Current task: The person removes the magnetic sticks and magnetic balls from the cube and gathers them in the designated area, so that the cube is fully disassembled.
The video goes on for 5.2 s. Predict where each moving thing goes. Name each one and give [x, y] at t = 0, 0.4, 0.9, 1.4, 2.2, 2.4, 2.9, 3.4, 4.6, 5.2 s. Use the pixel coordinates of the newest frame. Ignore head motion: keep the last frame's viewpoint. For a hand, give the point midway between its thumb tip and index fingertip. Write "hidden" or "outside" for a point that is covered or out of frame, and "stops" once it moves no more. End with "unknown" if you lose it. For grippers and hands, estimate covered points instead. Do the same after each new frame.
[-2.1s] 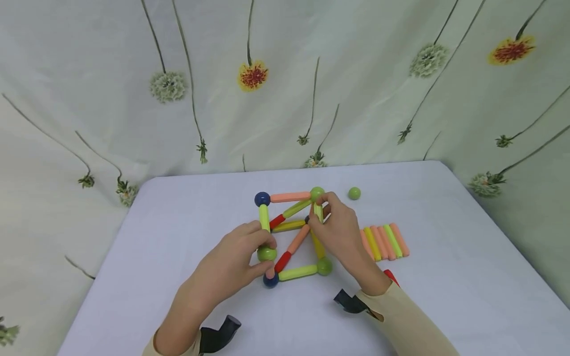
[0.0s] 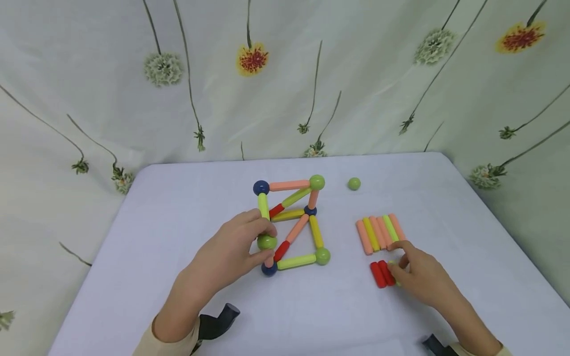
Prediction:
magnetic stick-and-ball cube frame: [291, 225] [291, 225] [289, 221] [289, 219] [271, 225] stops
green magnetic ball: [266, 242] [266, 243] [264, 241] [270, 239] [305, 224] [309, 223] [309, 224] [308, 225] [319, 212] [371, 172]
long pink magnetic stick: [269, 261] [269, 261] [267, 258] [269, 258] hidden hidden hidden hidden [305, 241] [305, 241]
long lime magnetic stick: [264, 207] [264, 207] [264, 207] [264, 210] [273, 225] stops
dark blue magnetic ball: [261, 188] [261, 188] [261, 188] [262, 185] [240, 229] [245, 233] stops
left hand: [263, 249] [262, 250] [239, 203] [255, 182] [240, 227] [245, 233] stops
right hand: [377, 254] [336, 242] [250, 251] [253, 243] [285, 225] [290, 228] [290, 230] [289, 230] [302, 216] [356, 174]

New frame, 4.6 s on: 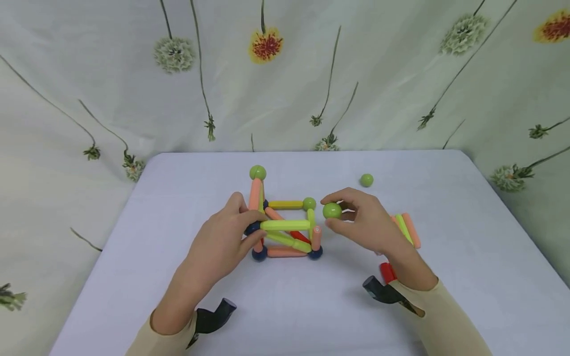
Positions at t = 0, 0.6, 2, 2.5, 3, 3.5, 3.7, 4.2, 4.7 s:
green magnetic ball: [332, 211] [388, 170] [378, 181] stops
long pink magnetic stick: [316, 238] [316, 238] [316, 238] [316, 238] [328, 258] [366, 233] [405, 218] [415, 226] [416, 228]
right hand: [313, 213] [370, 170] [368, 177] [316, 218] [318, 264] [358, 237] [396, 220] [405, 224] [379, 224]

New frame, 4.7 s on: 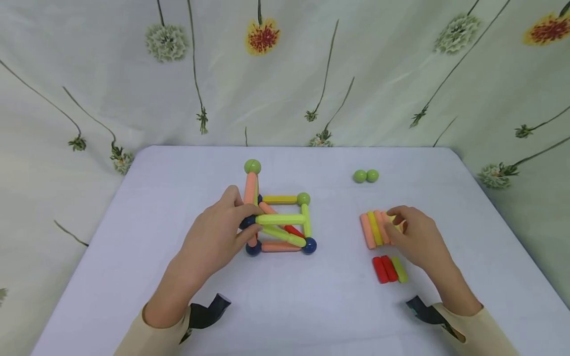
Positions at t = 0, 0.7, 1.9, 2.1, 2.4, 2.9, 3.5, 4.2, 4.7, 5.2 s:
long lime magnetic stick: [281, 219] [278, 221] [347, 226] [383, 213] [413, 214] [415, 220] [417, 227] stops
long lime magnetic stick: [276, 232] [276, 232] [276, 232] [276, 232] [276, 232] [276, 232] [271, 232] [272, 232] [348, 209] [417, 214]
right hand: [373, 219] [271, 225] [343, 228] [376, 218] [406, 219] [406, 223] [265, 234] [255, 236] [331, 195] [401, 205]

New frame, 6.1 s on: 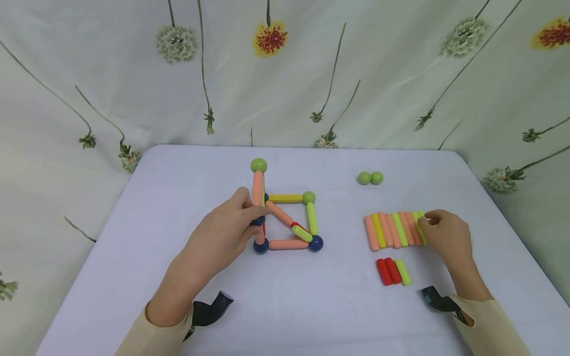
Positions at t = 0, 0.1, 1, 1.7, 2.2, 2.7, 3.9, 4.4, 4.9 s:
long lime magnetic stick: [423, 219] [424, 220] [430, 229] stops
short lime magnetic stick: [302, 233] [302, 233] [300, 235] [305, 253] [322, 259] [402, 223] [411, 271] stops
right hand: [410, 219] [398, 218] [287, 236] [292, 251] [308, 259] [386, 223] [395, 265] [394, 257] [358, 248]

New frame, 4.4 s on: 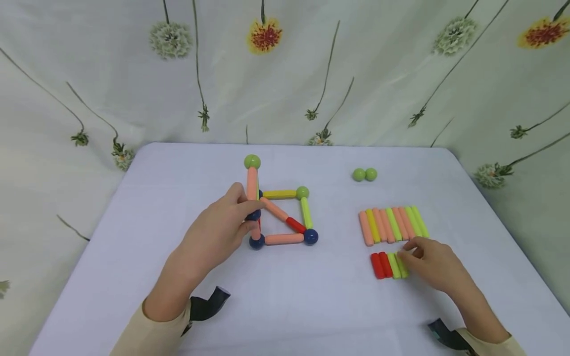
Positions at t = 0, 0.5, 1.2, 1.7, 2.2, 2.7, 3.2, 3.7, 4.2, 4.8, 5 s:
magnetic stick-and-ball cube frame: [277, 211] [277, 212] [274, 199] [261, 207] [272, 220] [277, 220] stops
dark blue magnetic ball: [253, 215] [250, 211] [250, 214] [273, 204] [303, 210] [310, 210] [317, 211] [312, 214] [316, 212] [323, 204] [335, 193]
long pink magnetic stick: [256, 231] [256, 231] [256, 230] [268, 227] [299, 233] [305, 235] [312, 232] [308, 238] [308, 235] [310, 230] [310, 230]
left hand: [248, 218] [248, 210] [244, 156] [222, 169] [238, 218] [249, 215] [256, 222] [249, 223] stops
right hand: [388, 252] [353, 243] [236, 222] [259, 207] [280, 212] [284, 213] [291, 215] [286, 219] [289, 218] [301, 207] [317, 194]

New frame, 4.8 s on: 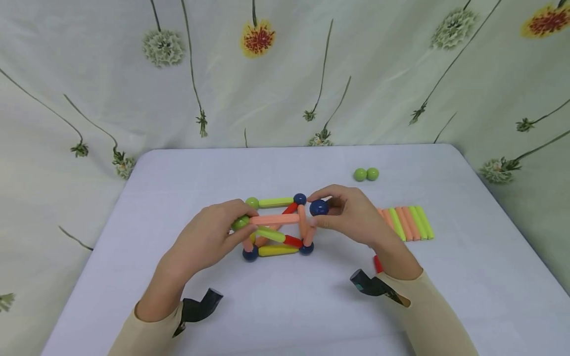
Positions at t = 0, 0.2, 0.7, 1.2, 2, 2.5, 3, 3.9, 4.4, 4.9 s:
dark blue magnetic ball: [319, 208] [332, 195] [390, 171] [388, 173] stops
long pink magnetic stick: [310, 233] [310, 233] [310, 233] [310, 233] [310, 233] [310, 233] [311, 234] [391, 208] [430, 216] hidden
right hand: [298, 211] [314, 197] [374, 170] [375, 173] [375, 172] [370, 173] [297, 240] [378, 211] [422, 216] [409, 205]

